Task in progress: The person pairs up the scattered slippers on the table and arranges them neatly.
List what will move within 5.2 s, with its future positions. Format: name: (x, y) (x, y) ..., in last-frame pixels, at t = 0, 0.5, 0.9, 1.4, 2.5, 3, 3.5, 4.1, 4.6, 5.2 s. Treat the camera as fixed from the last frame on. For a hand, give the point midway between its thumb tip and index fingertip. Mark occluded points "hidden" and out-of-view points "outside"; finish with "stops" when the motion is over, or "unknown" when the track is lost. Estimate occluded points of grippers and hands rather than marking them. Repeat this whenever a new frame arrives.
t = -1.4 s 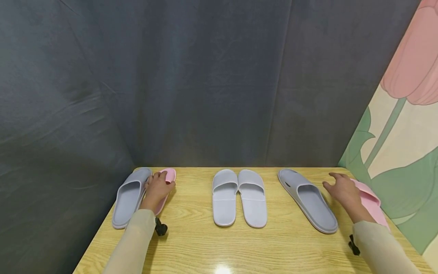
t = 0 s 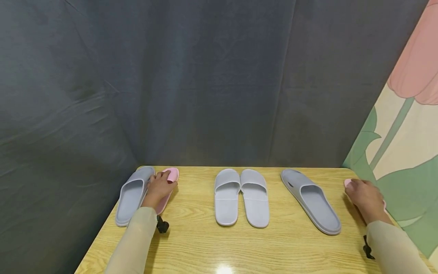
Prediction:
pink slipper: (368, 206) (362, 206) (359, 206) (359, 205) (352, 201) (349, 198) (349, 198) (347, 197) (343, 196) (338, 196)
right hand: (356, 182) (356, 185) (352, 183) (352, 185) (348, 178) (344, 175) (344, 176) (341, 174) (338, 172) (332, 171)

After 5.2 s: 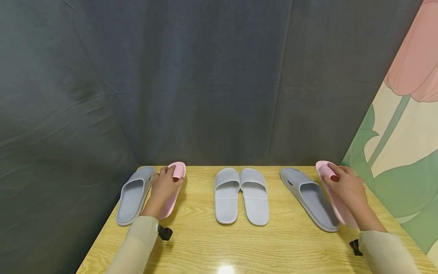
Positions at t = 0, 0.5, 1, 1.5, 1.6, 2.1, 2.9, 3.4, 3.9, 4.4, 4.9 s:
pink slipper: (170, 190) (173, 191) (177, 191) (181, 192) (181, 192) (184, 193) (189, 193) (193, 193) (196, 193) (201, 192) (203, 192)
pink slipper: (337, 193) (330, 193) (321, 193) (311, 193) (310, 194) (305, 195) (296, 194) (291, 193) (287, 193) (283, 193) (277, 193)
left hand: (183, 172) (187, 172) (190, 171) (193, 172) (193, 172) (196, 173) (200, 172) (204, 172) (208, 171) (212, 171) (215, 171)
right hand: (331, 169) (324, 169) (317, 170) (306, 170) (305, 170) (300, 171) (292, 171) (288, 171) (284, 170) (280, 170) (275, 170)

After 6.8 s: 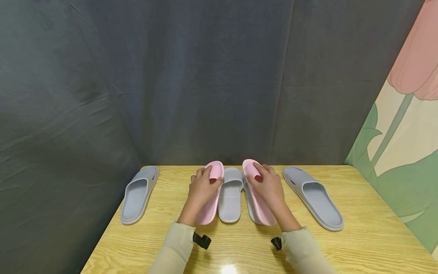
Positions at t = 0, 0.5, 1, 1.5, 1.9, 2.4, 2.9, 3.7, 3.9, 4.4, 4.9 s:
pink slipper: (210, 193) (209, 193) (208, 193) (208, 193) (208, 193) (207, 193) (204, 192) (198, 190) (197, 190) (192, 190) (188, 190)
pink slipper: (259, 192) (254, 193) (247, 194) (239, 194) (237, 193) (234, 193) (230, 191) (223, 190) (221, 190) (216, 190) (212, 189)
left hand: (221, 171) (220, 171) (219, 172) (218, 172) (217, 171) (216, 171) (213, 170) (206, 169) (205, 169) (201, 169) (198, 169)
right hand: (257, 169) (251, 170) (244, 171) (237, 171) (235, 171) (231, 171) (227, 170) (220, 168) (218, 168) (214, 167) (211, 167)

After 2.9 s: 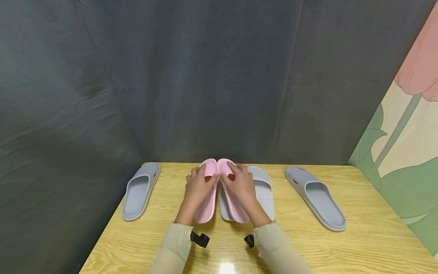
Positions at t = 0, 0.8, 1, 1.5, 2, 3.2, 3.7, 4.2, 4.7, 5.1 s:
pink slipper: (206, 190) (200, 188) (199, 188) (194, 188) (190, 188) (184, 187) (183, 188) (182, 189) stops
pink slipper: (233, 190) (225, 189) (223, 189) (218, 188) (214, 188) (208, 188) (206, 189) (204, 190) stops
left hand: (215, 169) (209, 167) (208, 167) (203, 167) (200, 167) (195, 167) (194, 169) unknown
right hand: (230, 168) (223, 167) (221, 167) (216, 166) (213, 166) (206, 166) (205, 168) (203, 169) stops

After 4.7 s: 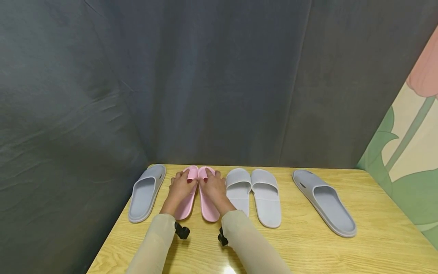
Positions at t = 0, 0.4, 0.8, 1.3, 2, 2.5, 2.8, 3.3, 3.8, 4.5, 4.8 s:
right hand: (208, 174) (208, 174) (208, 173) (208, 175) (206, 176) (206, 177) (206, 177) (205, 177) (206, 177) (213, 178) (216, 179)

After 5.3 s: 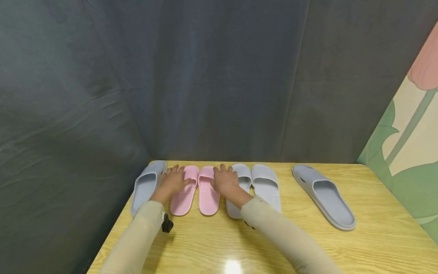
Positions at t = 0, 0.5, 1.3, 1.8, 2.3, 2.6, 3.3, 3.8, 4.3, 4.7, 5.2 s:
left hand: (193, 174) (186, 171) (176, 170) (172, 169) (170, 168) (168, 169) stops
right hand: (218, 175) (221, 174) (232, 171) (239, 169) (249, 168) (253, 168) (265, 168) (273, 168) (281, 166) (290, 167) (299, 167)

